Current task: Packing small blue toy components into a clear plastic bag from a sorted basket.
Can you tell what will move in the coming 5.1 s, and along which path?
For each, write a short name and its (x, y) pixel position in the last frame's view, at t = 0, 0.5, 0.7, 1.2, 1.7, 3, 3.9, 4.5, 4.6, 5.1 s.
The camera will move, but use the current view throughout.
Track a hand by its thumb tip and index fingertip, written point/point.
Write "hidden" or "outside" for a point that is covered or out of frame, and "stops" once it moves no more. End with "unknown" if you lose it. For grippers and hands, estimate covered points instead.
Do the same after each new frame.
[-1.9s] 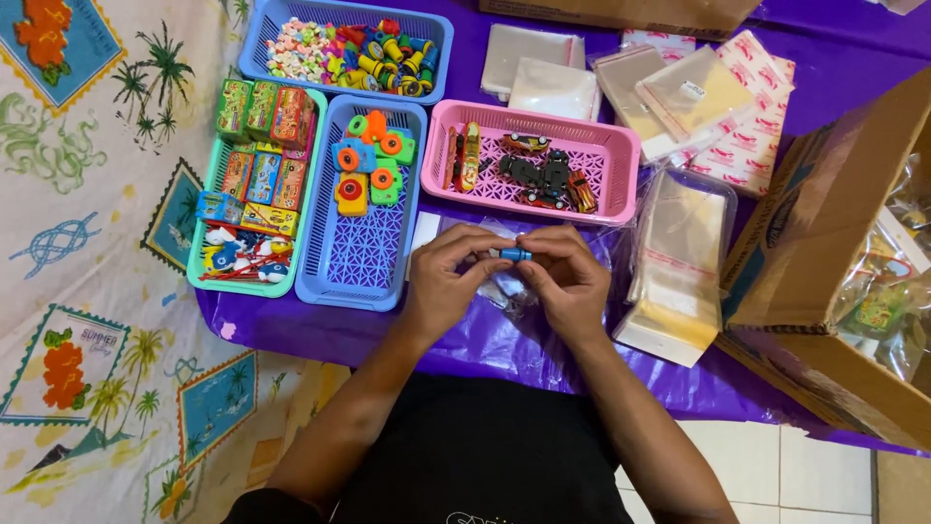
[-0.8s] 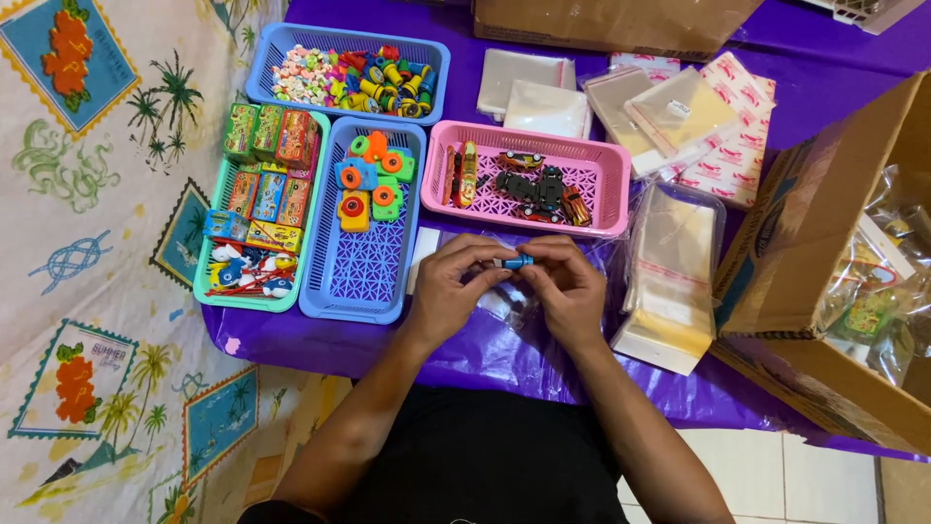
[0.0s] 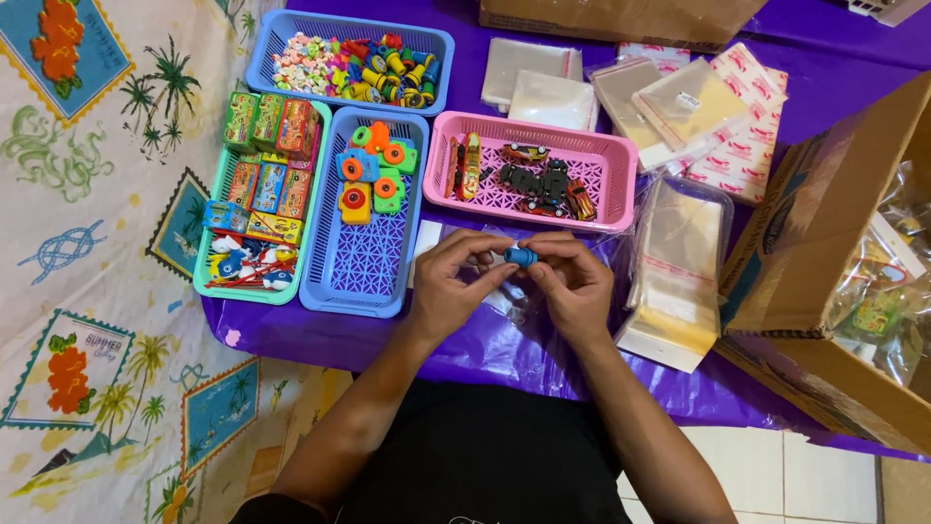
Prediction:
left hand: (514, 264)/(511, 238) (512, 266)/(511, 249) (506, 266)/(505, 247) (503, 269)/(501, 250) (502, 268)/(499, 249) (496, 250)/(501, 242) (499, 257)/(489, 242) (512, 270)/(503, 245) stops
right hand: (533, 262)/(535, 242) (527, 259)/(522, 242) (518, 266)/(520, 242) (514, 267)/(515, 242) (511, 268)/(510, 243) (520, 264)/(511, 266) (511, 274)/(511, 244) (513, 272)/(519, 244) (515, 269)/(523, 242) (528, 259)/(518, 240)

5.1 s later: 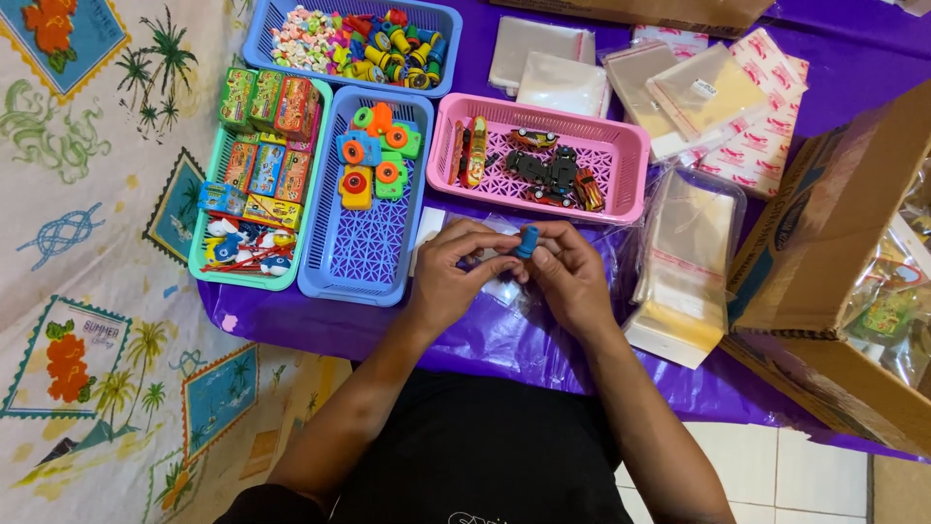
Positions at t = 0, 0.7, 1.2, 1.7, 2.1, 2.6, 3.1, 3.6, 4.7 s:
blue toy stamp with blue rim: (527, 243) (535, 262) (524, 254) (551, 241) (551, 265) (545, 264) (546, 268) (542, 264) (559, 270)
blue toy stamp with red rim: hidden hidden hidden hidden (526, 251) (513, 242) (531, 255) (543, 254) (566, 261)
left hand: (520, 257)/(517, 235) (531, 274)/(529, 236) (517, 254)/(520, 231) (517, 243)/(524, 221) (524, 262)/(528, 242) (509, 244)/(516, 225) (540, 275)/(536, 240) (546, 273)/(547, 239) (555, 274)/(555, 245)
right hand: (536, 249)/(527, 230) (546, 259)/(527, 250) (515, 267)/(532, 238) (537, 256)/(562, 224) (540, 276)/(556, 256) (550, 273)/(559, 262) (544, 276)/(556, 269) (549, 271)/(558, 252) (560, 279)/(571, 264)

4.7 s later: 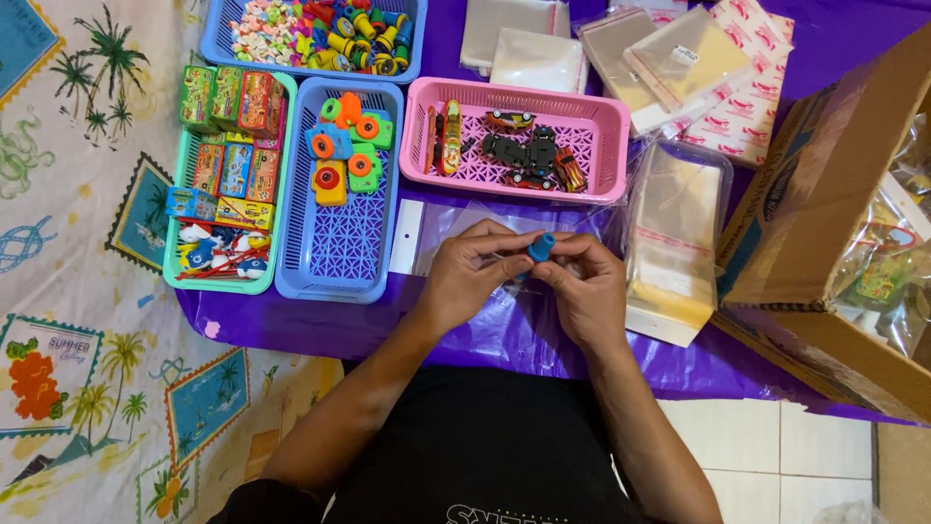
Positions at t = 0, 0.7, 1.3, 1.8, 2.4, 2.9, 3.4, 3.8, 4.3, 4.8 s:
blue toy stamp with blue rim: (537, 255) (548, 269) (541, 276) (541, 272) (538, 269) (547, 272) (529, 264) stops
blue toy stamp with red rim: (543, 245) (551, 257) (535, 267) (538, 261) (534, 260) (544, 262) (524, 257) (518, 252) (519, 249) (505, 248)
left hand: (530, 259)/(530, 229) (502, 264)/(502, 261) (506, 256)/(509, 251) (498, 247)/(501, 248) (509, 260)/(508, 256) (507, 259)/(506, 255) (509, 259)/(510, 255) (507, 261)/(509, 254) (514, 281)/(508, 255) (511, 282)/(505, 257)
right hand: (539, 263)/(550, 248) (545, 282)/(561, 260) (539, 287)/(542, 267) (541, 284)/(546, 262) (538, 281)/(542, 263) (548, 284)/(550, 265) (531, 274)/(530, 256) (530, 269)/(530, 249) (528, 262)/(533, 249) (526, 270)/(517, 244)

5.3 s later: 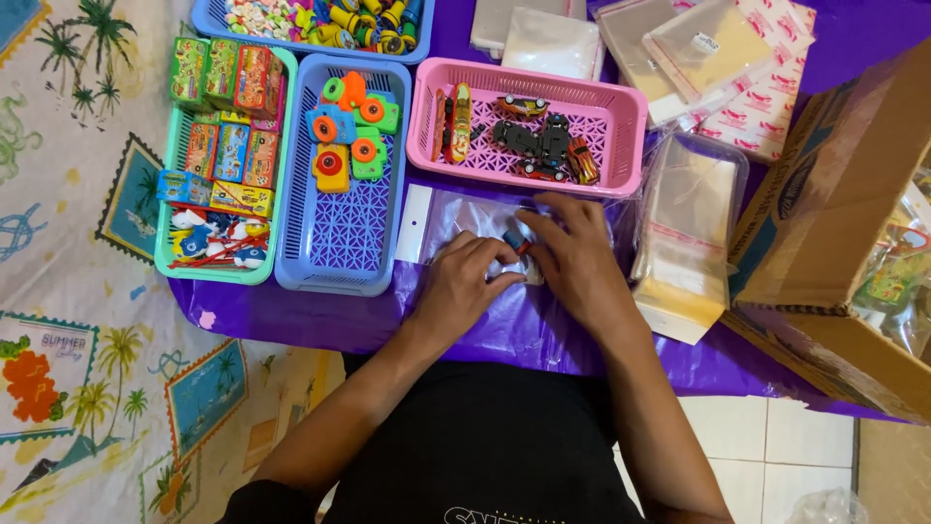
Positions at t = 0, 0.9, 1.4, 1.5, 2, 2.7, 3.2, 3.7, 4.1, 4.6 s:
blue toy stamp with red rim: (516, 242) (500, 233) (497, 242) (498, 244) (507, 254) (514, 261) (518, 243) (519, 239) (517, 251) (508, 245)
small clear plastic bag: (506, 252) (503, 250) (509, 256) (510, 257) (513, 264) (516, 262) (513, 255) (529, 263) (529, 272) (527, 278)
left hand: (523, 275)/(515, 259) (518, 276)/(515, 277) (504, 258)/(515, 203) (507, 259)/(515, 214) (511, 254)/(488, 192) (514, 259)/(499, 206) (511, 253)/(504, 219) (519, 268)/(510, 229) (510, 245)/(513, 242) (508, 249)/(511, 249)
right hand: (536, 249)/(519, 216) (516, 245)/(507, 210) (514, 247)/(510, 240) (516, 250)/(515, 246) (517, 268)/(522, 255) (515, 275)/(536, 248) (517, 259)/(546, 223) (520, 255)/(551, 223) (518, 262)/(536, 245) (513, 259)/(520, 247)

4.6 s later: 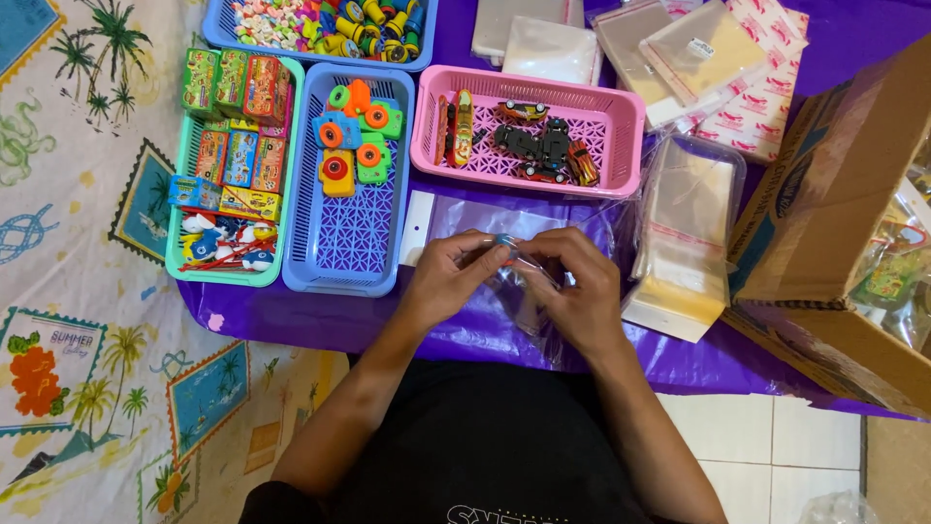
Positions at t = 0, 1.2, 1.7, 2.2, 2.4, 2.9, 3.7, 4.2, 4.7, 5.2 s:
blue toy stamp with blue rim: hidden hidden hidden (562, 243) (559, 242) (534, 262) (504, 282) (504, 282) (500, 273) (513, 259)
blue toy stamp with red rim: (506, 245) (476, 221) (480, 215) (479, 219) (488, 229) (503, 248) (497, 239) (507, 248) (495, 238) (497, 236)
small clear plastic bag: (525, 277) (517, 252) (524, 256) (516, 245) (518, 252) (524, 267) (516, 273) (525, 274) (523, 265) (528, 253)
left hand: (507, 248)/(510, 249) (472, 231)/(484, 217) (474, 226)/(487, 205) (482, 233)/(485, 205) (496, 244)/(492, 214) (517, 266)/(505, 233) (502, 249)/(498, 235) (520, 261)/(507, 239) (506, 248)/(495, 233) (506, 248)/(495, 228)
right hand: (511, 258)/(518, 245) (560, 263)/(569, 212) (549, 266)/(553, 245) (569, 253)/(568, 229) (564, 254)/(572, 237) (546, 278)/(546, 266) (534, 304)/(521, 297) (532, 292)/(507, 291) (543, 292)/(511, 280) (539, 286)/(512, 268)

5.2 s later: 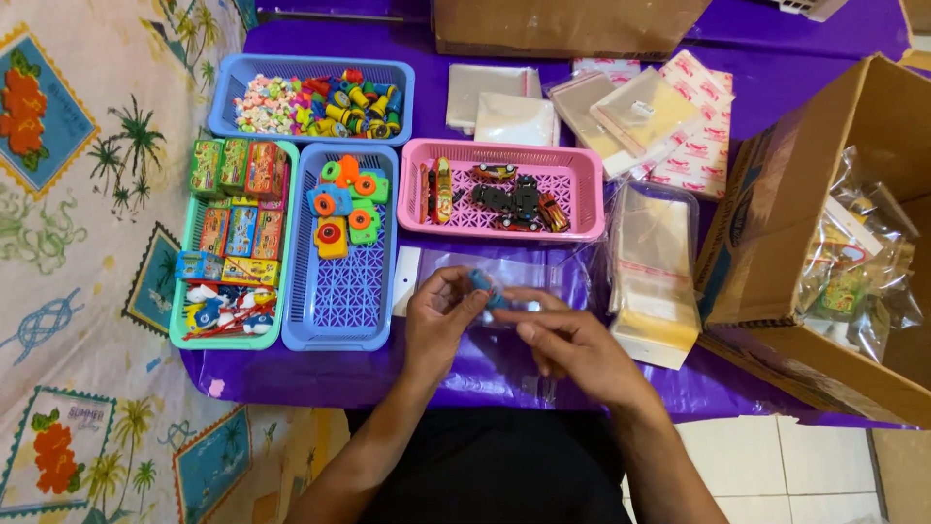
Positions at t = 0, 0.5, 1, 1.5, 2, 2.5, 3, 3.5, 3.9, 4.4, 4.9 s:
blue toy stamp with blue rim: (498, 301) (488, 303) (479, 299) (483, 297) (488, 296) (498, 308) (498, 291) (499, 292) (505, 296) (509, 292) (523, 316)
blue toy stamp with red rim: (482, 281) (483, 278) (471, 268) (462, 276) (462, 276) (475, 293) (467, 286) (471, 290) (475, 296) (481, 299) (495, 320)
small clear plastic bag: (511, 294) (504, 299) (507, 292) (503, 295) (501, 300) (503, 301) (495, 302) (490, 305) (491, 307) (496, 303) (506, 305)
thin translucent adhesive backing strip: hidden hidden hidden (541, 242) (543, 229) (523, 237) (493, 212) (471, 223) (473, 222) (474, 215) (497, 242)
left hand: (491, 292)/(480, 275) (489, 293)/(475, 265) (470, 281)/(477, 254) (470, 287)/(471, 265) (466, 284)/(465, 261) (497, 317)/(478, 256) (476, 286)/(470, 257) (460, 276)/(462, 265) (449, 268)/(451, 271) (453, 271)/(454, 274) (467, 288)/(465, 286)
right hand: (523, 324)/(497, 309) (517, 331)/(495, 298) (546, 317)/(547, 295) (531, 292)/(536, 297) (537, 281)/(539, 288) (541, 279)/(543, 286) (520, 304)/(537, 279) (526, 300)/(531, 300) (533, 294)/(538, 301) (549, 285)/(540, 279) (541, 266)/(545, 266)

